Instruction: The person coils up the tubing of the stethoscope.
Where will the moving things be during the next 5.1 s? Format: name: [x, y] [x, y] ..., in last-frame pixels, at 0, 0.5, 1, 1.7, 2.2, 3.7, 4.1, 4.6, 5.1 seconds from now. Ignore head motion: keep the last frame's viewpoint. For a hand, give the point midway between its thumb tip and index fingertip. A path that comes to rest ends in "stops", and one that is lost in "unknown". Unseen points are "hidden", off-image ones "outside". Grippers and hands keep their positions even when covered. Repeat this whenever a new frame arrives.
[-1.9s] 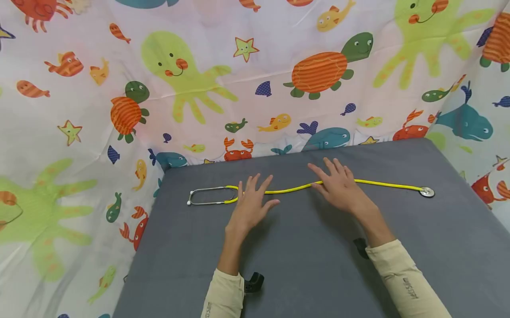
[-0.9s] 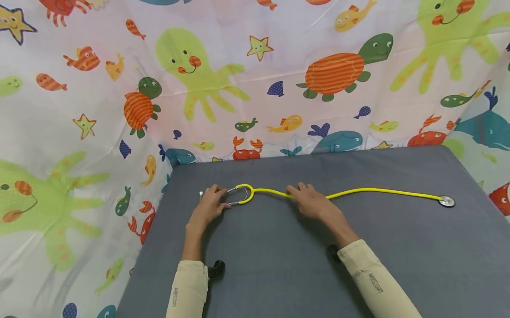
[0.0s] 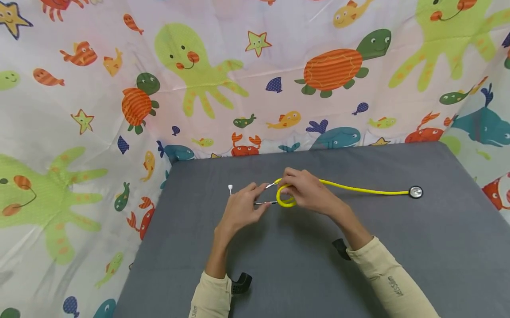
yellow stethoscope: [287, 201] [278, 192] [282, 195] [298, 196] [296, 186] [301, 202] [298, 200] [302, 200] [296, 183]
left hand: [271, 195] [281, 194] [283, 193] [283, 202] [282, 189] [298, 198] [293, 197] [297, 201] [287, 187]
right hand: [281, 193] [279, 183] [280, 183] [295, 182] [294, 191] [302, 186] [301, 182] [307, 181] [305, 183]

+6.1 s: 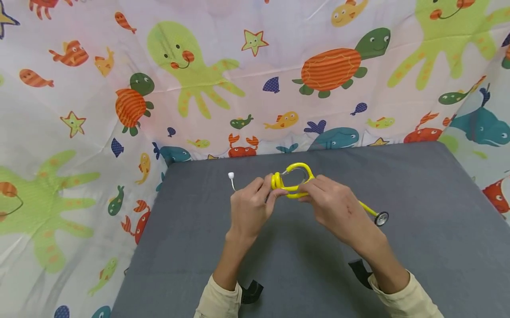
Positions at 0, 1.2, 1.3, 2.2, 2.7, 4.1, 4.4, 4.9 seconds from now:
yellow stethoscope: [288, 183] [289, 199] [289, 197] [284, 186] [288, 195] [295, 204] stops
left hand: [282, 185] [283, 204] [282, 202] [281, 191] [287, 200] [290, 214] [293, 211] [291, 209]
right hand: [299, 199] [297, 191] [297, 194] [301, 189] [298, 180] [303, 176] stops

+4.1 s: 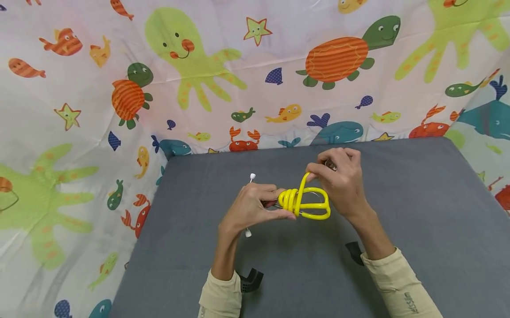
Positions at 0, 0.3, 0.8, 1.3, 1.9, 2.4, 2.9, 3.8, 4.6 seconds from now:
yellow stethoscope: [297, 201] [300, 198] [300, 201] [301, 207] [292, 194] [291, 187] [294, 183] [298, 200] [298, 199]
left hand: [292, 210] [295, 207] [293, 205] [297, 212] [289, 198] [289, 195] [291, 189] [292, 207] [294, 207]
right hand: [306, 172] [309, 172] [307, 174] [305, 178] [300, 207] [298, 210] [314, 194] [317, 202] [318, 188]

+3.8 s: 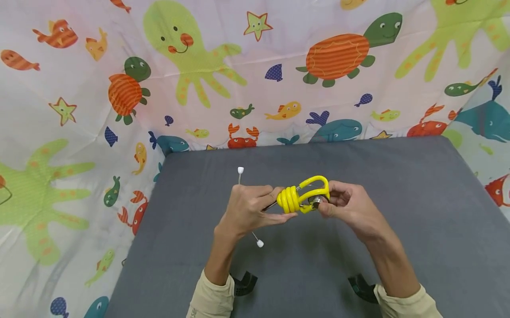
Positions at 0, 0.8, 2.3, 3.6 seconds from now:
right hand: [315, 201] [316, 187] [317, 202] [322, 191]

